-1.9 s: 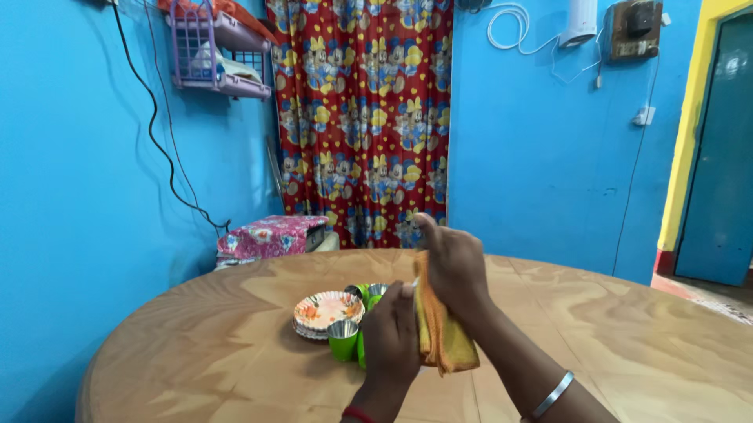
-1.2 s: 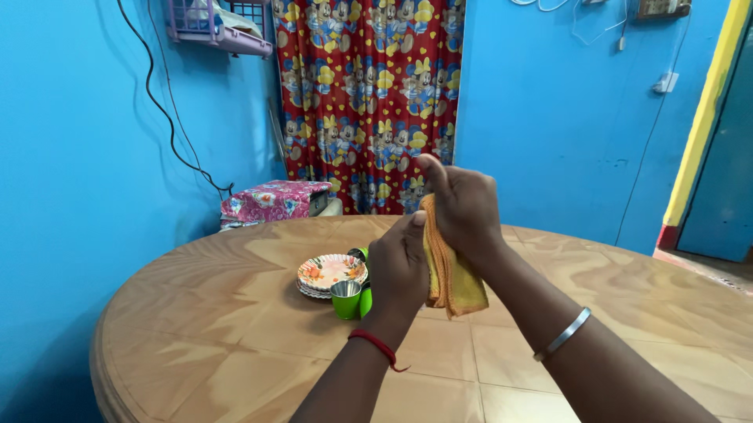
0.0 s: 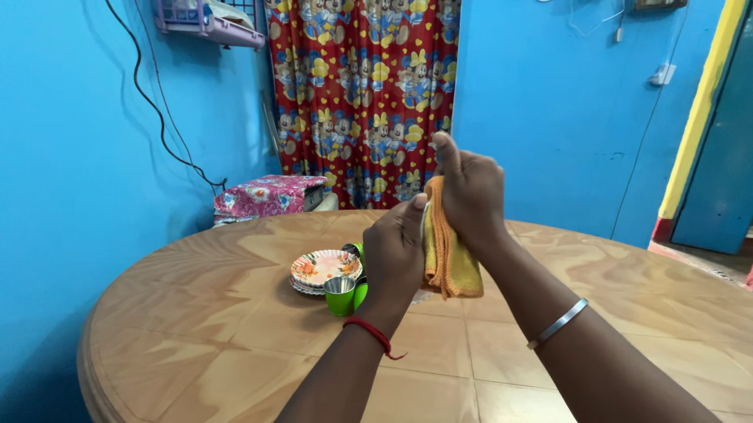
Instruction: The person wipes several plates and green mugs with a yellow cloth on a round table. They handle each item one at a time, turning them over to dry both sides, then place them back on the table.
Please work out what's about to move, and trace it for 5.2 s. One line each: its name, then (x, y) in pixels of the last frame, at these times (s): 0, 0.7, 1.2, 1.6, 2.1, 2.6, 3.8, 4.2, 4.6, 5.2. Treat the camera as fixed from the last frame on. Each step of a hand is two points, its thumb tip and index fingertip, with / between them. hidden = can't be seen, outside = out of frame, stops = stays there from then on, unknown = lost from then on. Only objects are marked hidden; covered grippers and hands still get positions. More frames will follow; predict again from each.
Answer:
floral plate with white underside: (424, 241) (439, 253) (428, 257) (420, 283) (411, 300) (394, 298) (432, 307) (400, 281) (441, 299) (430, 297)
yellow cloth: (449, 247) (469, 259) (456, 262) (417, 274) (434, 303) (427, 311) (424, 298) (413, 306) (421, 292) (468, 314)
left hand: (421, 199)/(423, 221) (435, 210)/(440, 225) (389, 226)/(403, 245) (362, 276)/(387, 267) (359, 289)/(380, 295) (341, 291)/(361, 289) (381, 286)/(398, 303) (339, 287)/(361, 274) (387, 283)/(408, 283) (375, 277)/(387, 304)
right hand: (442, 142)/(442, 186) (441, 169)/(451, 153) (482, 177)/(460, 203) (402, 285)/(405, 259) (432, 317)/(426, 275) (434, 322)/(416, 285) (430, 310)/(410, 280) (413, 331)/(393, 302) (419, 319)/(405, 288) (471, 291)/(477, 267)

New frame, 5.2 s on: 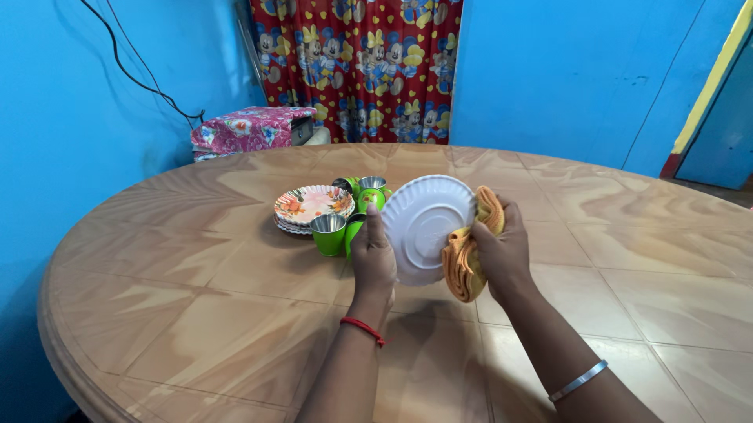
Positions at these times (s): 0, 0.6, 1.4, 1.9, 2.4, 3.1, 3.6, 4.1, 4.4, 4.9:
floral plate with white underside: (429, 230) (408, 237) (425, 230) (418, 236) (432, 251) (431, 243) (441, 245) (421, 249) (411, 233) (394, 230)
yellow cloth: (469, 248) (468, 262) (393, 233) (388, 238) (400, 233) (393, 237) (394, 229) (413, 222) (389, 238) (385, 255)
left hand: (369, 208)/(382, 238) (373, 230)/(386, 220) (358, 221)/(382, 219) (351, 225)/(374, 227) (368, 230)/(388, 222) (338, 232)/(388, 218) (349, 227)/(391, 227) (345, 222)/(379, 217) (345, 220)/(371, 222) (332, 220)/(357, 220)
right hand: (475, 223)/(483, 197) (464, 258)/(452, 241) (404, 273)/(389, 252) (392, 276)/(388, 261) (403, 262)/(390, 244) (405, 273)/(380, 248) (408, 263)/(383, 233) (428, 256)/(400, 229) (407, 267)/(379, 244) (410, 285)/(379, 270)

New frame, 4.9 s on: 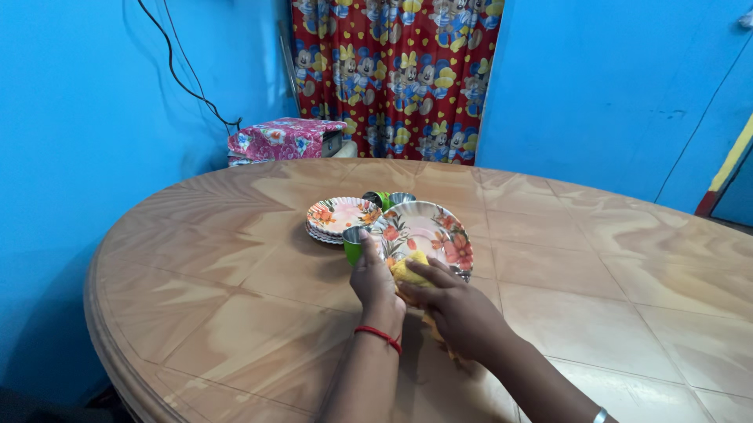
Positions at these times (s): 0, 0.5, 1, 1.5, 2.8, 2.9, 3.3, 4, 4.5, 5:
floral plate with white underside: (420, 248) (415, 251) (415, 249) (408, 248) (402, 245) (408, 248) (427, 238) (429, 244) stops
yellow cloth: (411, 271) (416, 275) (437, 265) (449, 262) (436, 268) (434, 271) (438, 271) (438, 274) (447, 275) (467, 259)
left hand: (361, 235)/(384, 235) (357, 234)/(379, 236) (357, 230)/(381, 233) (348, 232)/(368, 229) (345, 249)/(365, 249) (352, 248)/(370, 241) (388, 254)/(381, 246) (396, 255)/(380, 237) (383, 244)/(377, 231) (386, 241)/(396, 229)
right hand: (434, 302)/(404, 286) (445, 305)/(408, 285) (459, 298)/(426, 275) (462, 285)/(435, 270) (447, 291)/(427, 275) (443, 297)/(424, 277) (447, 290)/(428, 275) (446, 295)/(427, 270) (453, 289)/(436, 269) (474, 279)/(455, 257)

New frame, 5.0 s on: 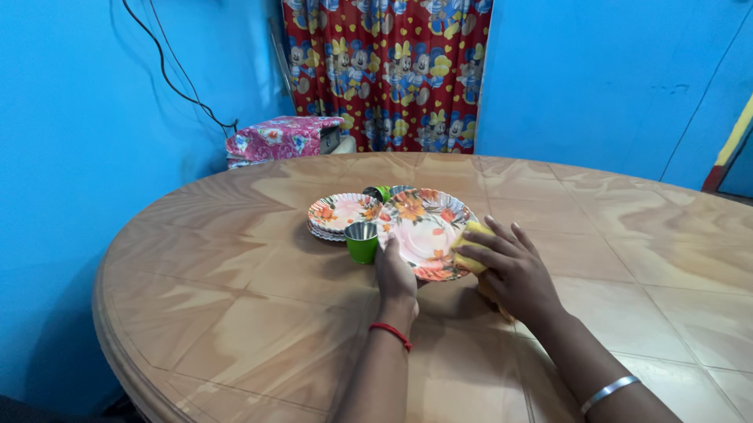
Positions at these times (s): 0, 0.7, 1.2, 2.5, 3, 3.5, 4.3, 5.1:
floral plate with white underside: (427, 235) (425, 233) (424, 233) (434, 244) (457, 251) (462, 257) (470, 264) (448, 251)
yellow cloth: (472, 249) (463, 253) (438, 267) (500, 235) (429, 255) (432, 266) (452, 238) (448, 254)
left hand: (389, 235)/(399, 222) (381, 228)/(395, 219) (382, 235)/(401, 224) (398, 235)/(403, 225) (397, 238)/(415, 238) (401, 239)/(421, 243) (408, 233)/(433, 237) (390, 229)/(411, 239)
right hand: (479, 269)/(459, 248) (475, 278)/(447, 257) (449, 291)/(425, 263) (511, 245)/(492, 212) (437, 285)/(415, 258) (446, 289)/(422, 266) (466, 254)/(443, 228) (462, 275)/(436, 258)

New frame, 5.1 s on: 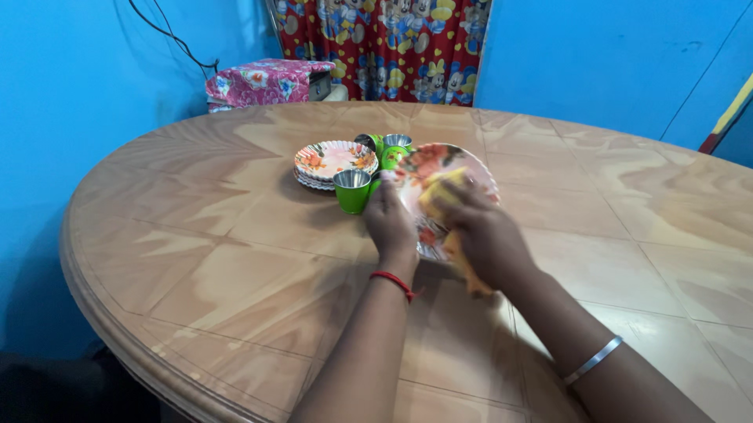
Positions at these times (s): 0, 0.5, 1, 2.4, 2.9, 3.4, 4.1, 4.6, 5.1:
floral plate with white underside: (442, 201) (438, 200) (425, 198) (416, 185) (427, 195) (440, 201) (459, 203) (466, 200) (435, 185)
yellow cloth: (444, 203) (462, 197) (459, 202) (415, 228) (420, 222) (427, 209) (429, 202) (433, 195) (416, 198)
left hand: (383, 175)/(404, 188) (380, 176)/(397, 178) (369, 174)/(389, 198) (354, 176)/(378, 182) (363, 178)/(385, 189) (376, 182)/(398, 192) (385, 184)/(408, 207) (386, 177)/(419, 192) (368, 171)/(391, 201)
right hand: (456, 225)/(431, 207) (472, 217)/(445, 196) (476, 220)/(445, 200) (443, 248)/(409, 239) (421, 247)/(405, 230) (435, 230)/(415, 213) (434, 230)/(419, 209) (441, 219)/(422, 199) (428, 226)/(407, 209)

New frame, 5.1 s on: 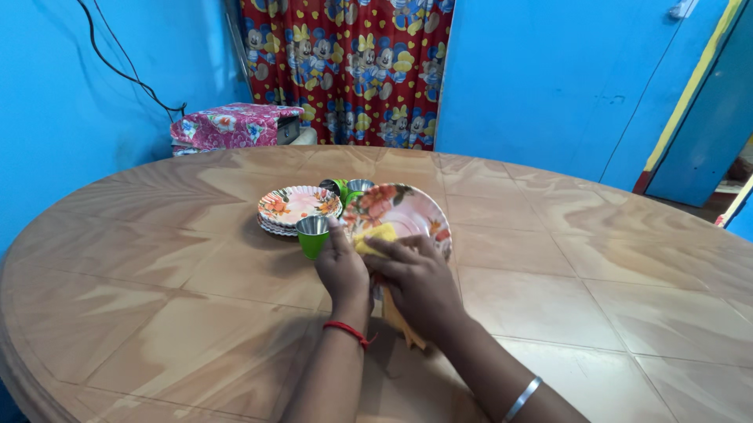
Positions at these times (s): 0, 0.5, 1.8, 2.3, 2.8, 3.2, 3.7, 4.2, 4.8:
floral plate with white underside: (397, 233) (372, 228) (390, 225) (390, 234) (390, 229) (384, 227) (385, 230) (396, 225) (423, 179)
yellow cloth: (376, 248) (374, 271) (394, 269) (406, 263) (437, 243) (398, 263) (404, 261) (435, 239) (455, 175)
left hand: (330, 221)/(354, 249) (304, 226)/(330, 227) (355, 239)/(353, 223) (361, 238)/(351, 222) (357, 235)/(354, 221) (354, 238)/(344, 224) (344, 230)/(339, 222) (356, 219)/(364, 213) (381, 180)/(392, 176)
right hand: (390, 275)/(369, 259) (377, 297)/(361, 281) (402, 279)/(388, 264) (418, 283)/(399, 259) (439, 263)/(424, 241) (407, 286)/(384, 259) (413, 281)/(393, 255) (455, 254)/(425, 231) (466, 187)/(457, 165)

